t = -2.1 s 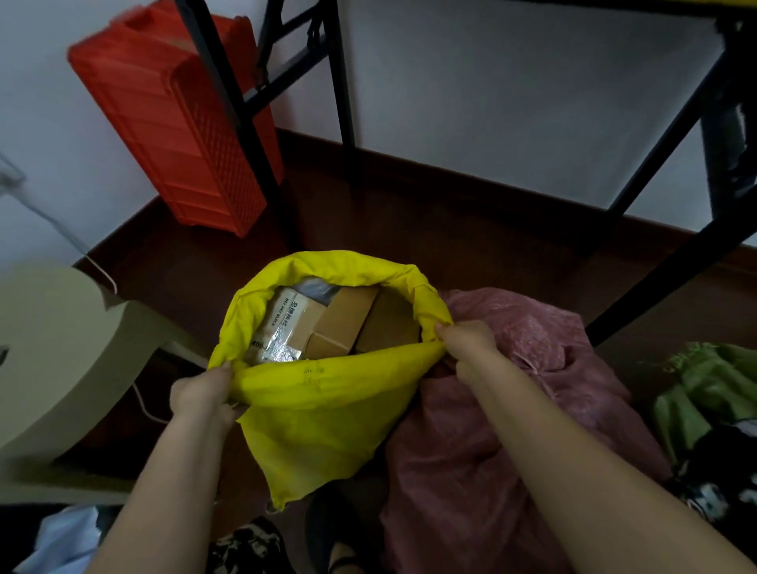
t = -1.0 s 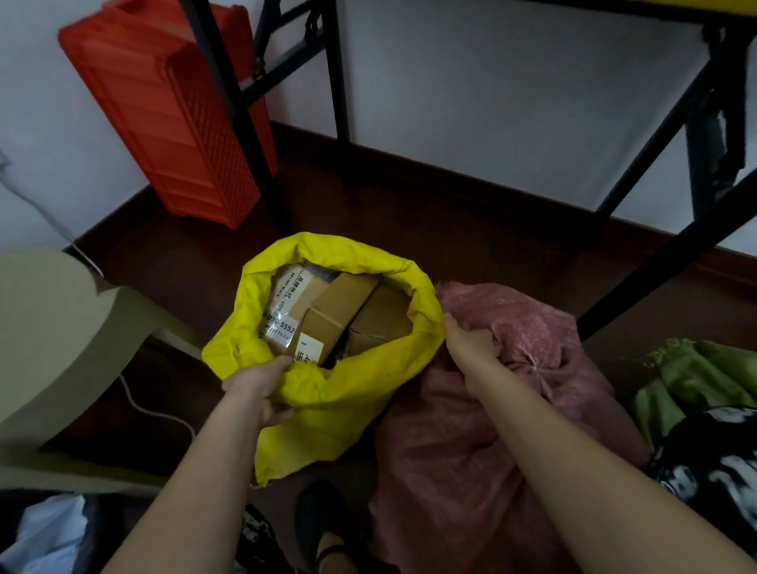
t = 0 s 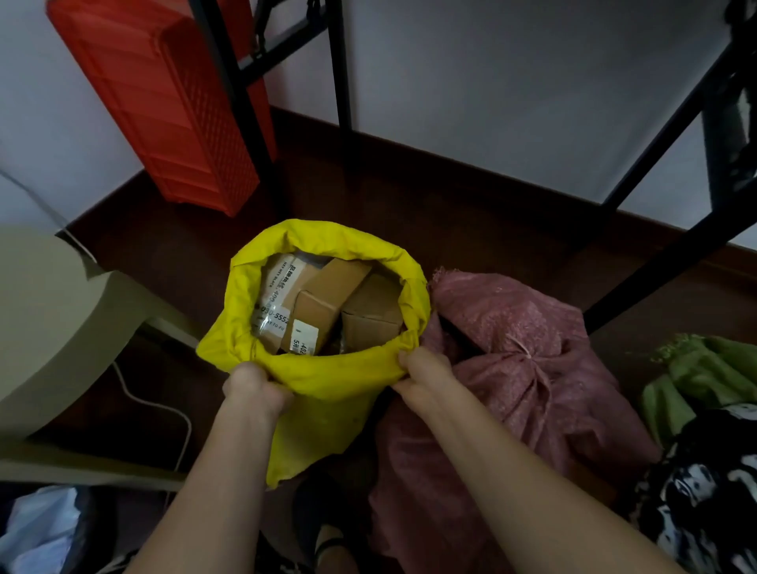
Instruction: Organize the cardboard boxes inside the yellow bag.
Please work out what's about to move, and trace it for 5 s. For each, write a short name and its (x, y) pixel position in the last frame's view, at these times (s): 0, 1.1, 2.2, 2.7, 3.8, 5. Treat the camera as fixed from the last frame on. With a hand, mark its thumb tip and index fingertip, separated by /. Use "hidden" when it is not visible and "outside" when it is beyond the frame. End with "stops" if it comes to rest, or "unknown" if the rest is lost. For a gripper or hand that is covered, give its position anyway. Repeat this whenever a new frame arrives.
left hand: (265, 362)/(266, 356) (295, 358)/(268, 386) (246, 363)/(250, 374) (301, 256)/(286, 229) (291, 260)/(259, 246) (217, 291)/(240, 301)
right hand: (397, 359)/(401, 348) (409, 308)/(422, 303) (437, 324)/(424, 330) (380, 286)/(383, 252) (403, 264)/(395, 258) (399, 237)/(400, 249)

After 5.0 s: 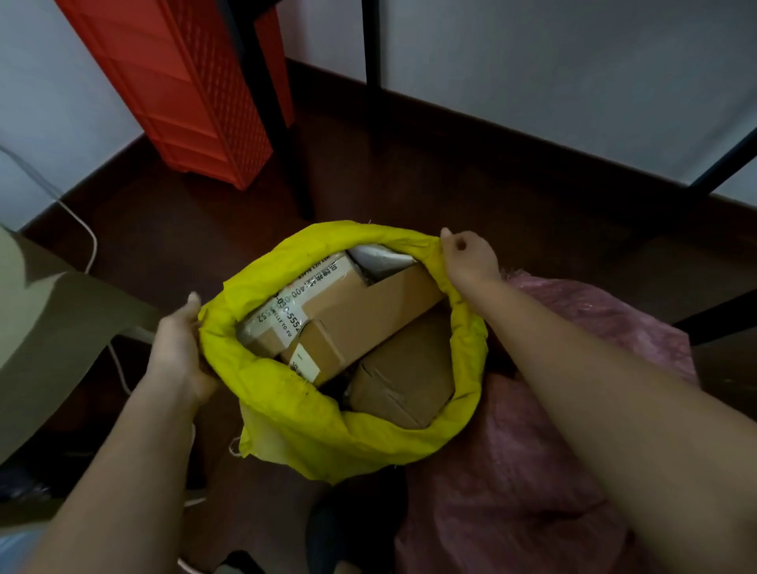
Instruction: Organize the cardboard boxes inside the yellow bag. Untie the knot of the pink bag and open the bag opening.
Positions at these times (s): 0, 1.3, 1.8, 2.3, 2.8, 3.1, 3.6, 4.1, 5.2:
yellow bag: (343, 361) (338, 369) (346, 379) (342, 358) stops
pink woven bag: (526, 444) (526, 444) (526, 444) (526, 444) (526, 444) (526, 444) (546, 475) (547, 463) (554, 451)
white zip tie: (642, 406) (642, 406) (642, 406) (642, 406) (642, 406) (646, 404) (732, 416) (747, 414) outside
left hand: (213, 293)/(243, 306) (231, 370)/(214, 381) (268, 378)/(195, 379) (537, 393)/(490, 353) (682, 434)/(587, 386) (691, 439)/(604, 390) (700, 441)/outside (737, 447)/outside outside
right hand: (446, 228)/(445, 242) (476, 311)/(488, 306) (547, 322)/(529, 304) outside/(734, 374) (715, 444)/(668, 433) (702, 444)/(662, 421) outside outside/(748, 400) outside

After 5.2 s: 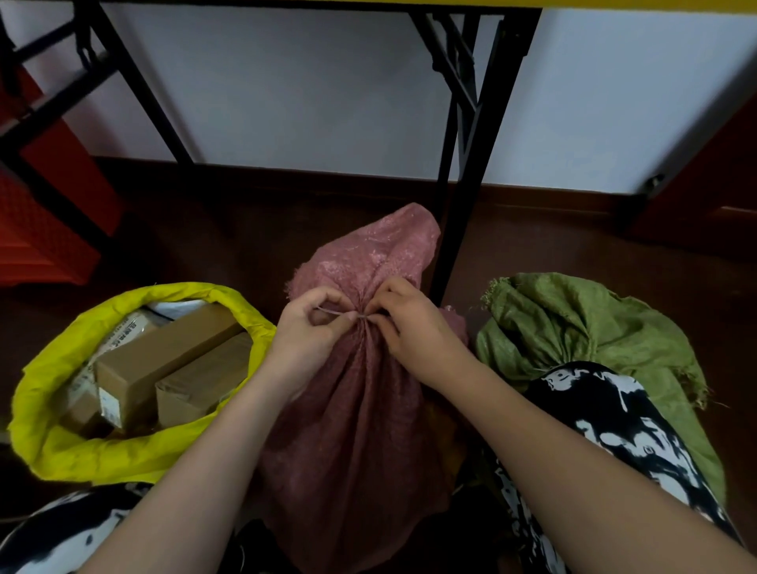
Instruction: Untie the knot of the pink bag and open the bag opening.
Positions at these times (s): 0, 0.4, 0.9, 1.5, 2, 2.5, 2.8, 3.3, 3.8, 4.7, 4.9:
white zip tie: (349, 314) (349, 313) (353, 308) (349, 302) (350, 298) (345, 296) (349, 296) (354, 295) stops
left hand: (357, 316)/(354, 311) (360, 319)/(361, 310) (357, 313)/(361, 308) (357, 306)/(357, 300) (356, 303)/(355, 295) (355, 301)/(353, 292) stops
right hand: (369, 313)/(364, 312) (370, 311)/(364, 310) (370, 308)/(366, 308) (360, 306)/(362, 299) (365, 297)/(364, 296) (357, 296)/(357, 289) (368, 295)/(365, 291) (373, 292)/(367, 289) (365, 293)/(363, 289) stops

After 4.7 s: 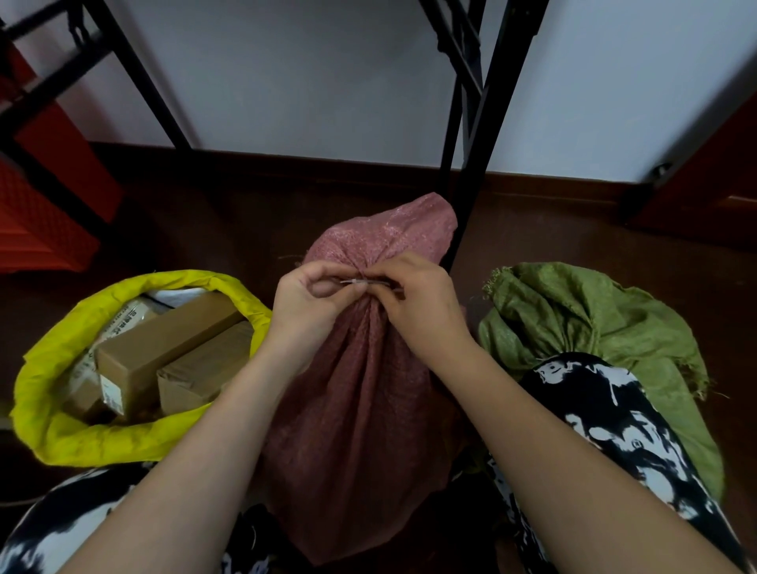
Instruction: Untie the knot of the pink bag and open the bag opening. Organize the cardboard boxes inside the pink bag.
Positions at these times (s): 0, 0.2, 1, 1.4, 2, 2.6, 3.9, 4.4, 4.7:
pink woven bag: (358, 385) (357, 383) (361, 388) (363, 393) (369, 306) (369, 306) (373, 379) (366, 378) (384, 370)
white zip tie: (357, 281) (356, 281) (441, 247) (502, 223) outside outside hidden hidden hidden
left hand: (364, 287)/(358, 274) (361, 286)/(356, 276) (319, 301)/(319, 294) (328, 300)/(331, 304) unknown
right hand: (369, 281)/(365, 269) (368, 279)/(366, 274) (440, 251)/(439, 258) (508, 166)/(505, 175) outside outside (407, 264)/(416, 288) (424, 282)/(412, 281) (486, 243)/(449, 232)

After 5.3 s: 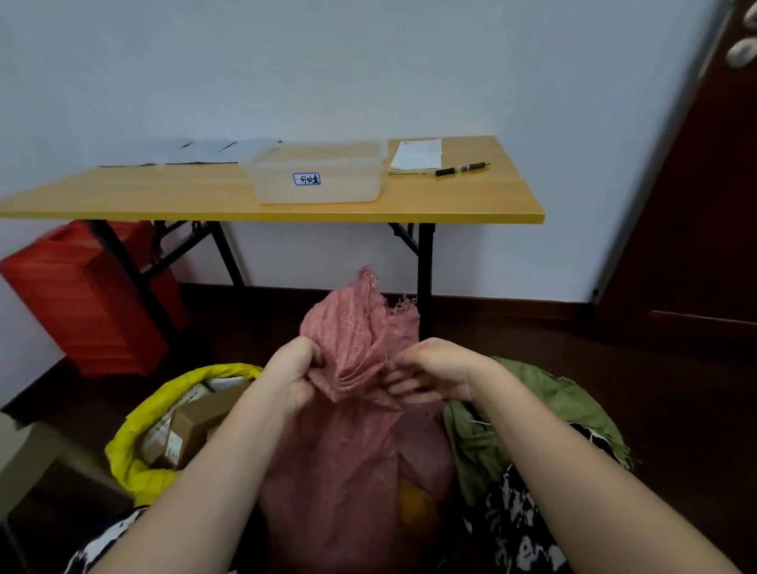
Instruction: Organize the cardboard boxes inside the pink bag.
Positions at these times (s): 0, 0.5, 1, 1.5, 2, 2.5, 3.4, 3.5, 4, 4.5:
pink woven bag: (352, 432) (356, 436) (354, 441) (355, 430) (375, 440) (364, 449) (362, 452) (364, 453) (368, 447) (355, 454)
left hand: (322, 371)/(333, 351) (343, 338)/(355, 351) (328, 347)/(346, 342) (291, 376)/(300, 370) (354, 370)/(360, 362) (292, 326)/(312, 329) (336, 359)/(340, 384) (353, 365)/(354, 389) (341, 389)/(350, 369) (308, 362)/(319, 355)
right hand: (392, 359)/(381, 370) (376, 335)/(370, 338) (366, 349)/(364, 357) (458, 296)/(438, 291) (439, 303)/(423, 314) (420, 348)/(450, 372) (456, 350)/(434, 344) (451, 351)/(432, 346) (454, 352)/(426, 350) (448, 380)/(447, 386)

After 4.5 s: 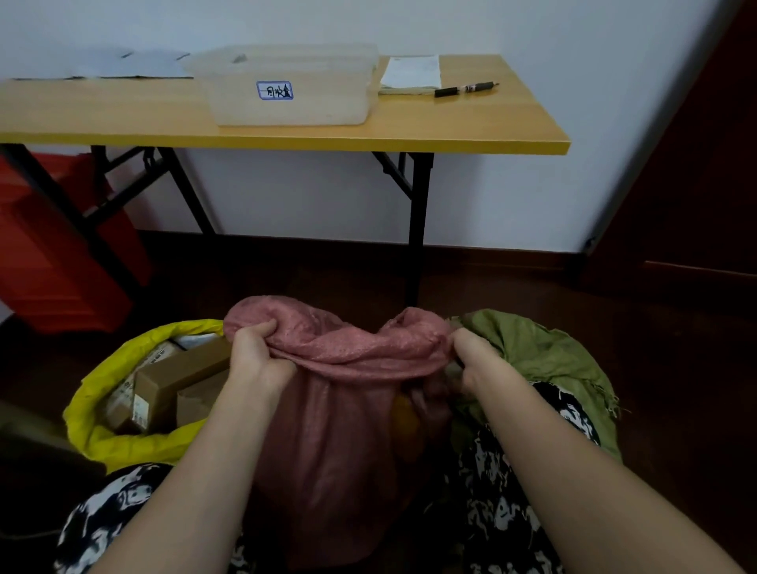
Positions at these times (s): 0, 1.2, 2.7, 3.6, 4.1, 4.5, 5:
pink woven bag: (343, 420) (354, 431) (336, 422) (360, 404) (366, 405) (363, 405) (363, 395)
left hand: (287, 321)/(299, 312) (327, 378)/(326, 373) (199, 378)/(210, 365) (365, 346)/(330, 286) (358, 295)/(357, 310) (376, 326)/(368, 322) (357, 337)/(354, 317)
right hand: (446, 339)/(443, 345) (433, 320)/(430, 330) (479, 341)/(463, 334) (459, 303)/(441, 300) (463, 300)/(455, 283) (419, 339)/(422, 303) (459, 289)/(461, 301)

